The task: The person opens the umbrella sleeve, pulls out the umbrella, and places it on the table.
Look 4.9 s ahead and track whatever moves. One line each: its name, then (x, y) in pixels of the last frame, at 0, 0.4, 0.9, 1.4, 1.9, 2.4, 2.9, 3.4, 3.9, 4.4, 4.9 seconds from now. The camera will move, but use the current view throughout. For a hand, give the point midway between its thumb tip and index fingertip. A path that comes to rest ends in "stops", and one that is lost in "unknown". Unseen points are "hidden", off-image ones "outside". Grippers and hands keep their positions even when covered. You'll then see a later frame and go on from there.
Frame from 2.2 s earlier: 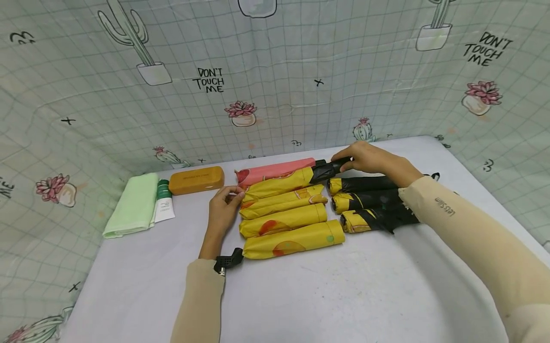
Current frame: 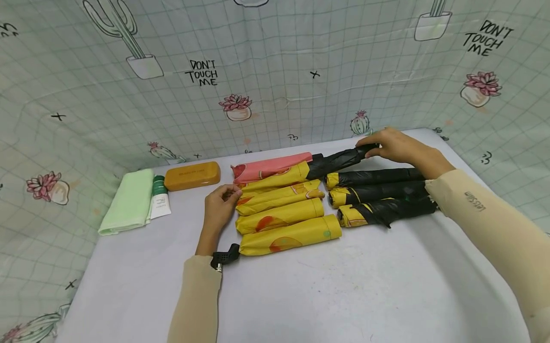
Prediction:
black and yellow folded umbrella: (331, 163) (331, 163) (335, 163) (336, 161) (352, 160) (372, 158) (368, 162) (333, 150) stops
left hand: (243, 191) (243, 191) (243, 191) (243, 190) (242, 190) (243, 190) (243, 190) (237, 177) (238, 169) (238, 172) (238, 174)
right hand: (362, 153) (365, 151) (372, 149) (376, 148) (395, 151) (408, 154) (409, 156) (389, 150) (340, 149) (314, 156) (315, 160)

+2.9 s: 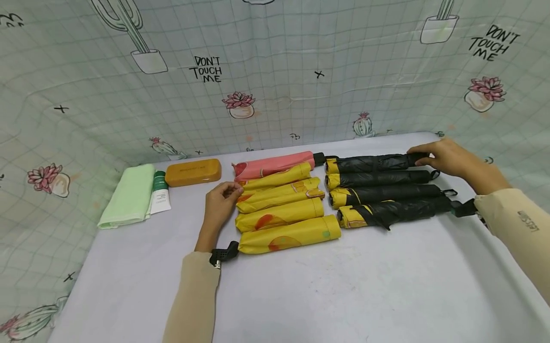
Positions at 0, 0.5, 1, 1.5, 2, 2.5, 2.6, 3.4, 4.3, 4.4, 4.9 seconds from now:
black and pink folded umbrella: (319, 158) (319, 158) (319, 158) (318, 157) (319, 157) (320, 153) (320, 152) (325, 151) (328, 150) stops
left hand: (244, 188) (238, 175) (239, 167) (240, 170) stops
right hand: (411, 159) (391, 152) (342, 150) (316, 156) (316, 160) (321, 154) (323, 153) (337, 147) (347, 144) stops

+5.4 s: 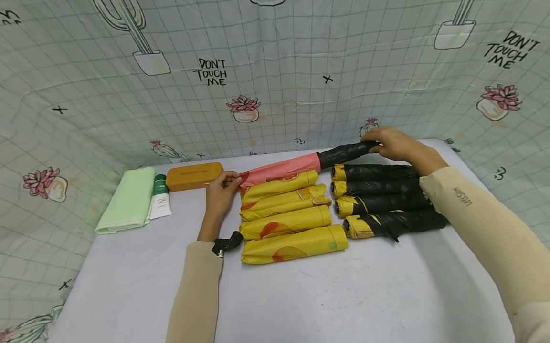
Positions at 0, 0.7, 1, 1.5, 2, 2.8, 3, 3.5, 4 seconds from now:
black and pink folded umbrella: (340, 153) (351, 153) (354, 153) (362, 153) (365, 157) stops
left hand: (242, 177) (243, 178) (243, 177) (243, 177) (243, 177) (229, 189) (229, 191) (233, 189) (235, 190)
right hand: (365, 147) (382, 146) (385, 146) (395, 148) (399, 156) (412, 170) (413, 166) (399, 155) (401, 159)

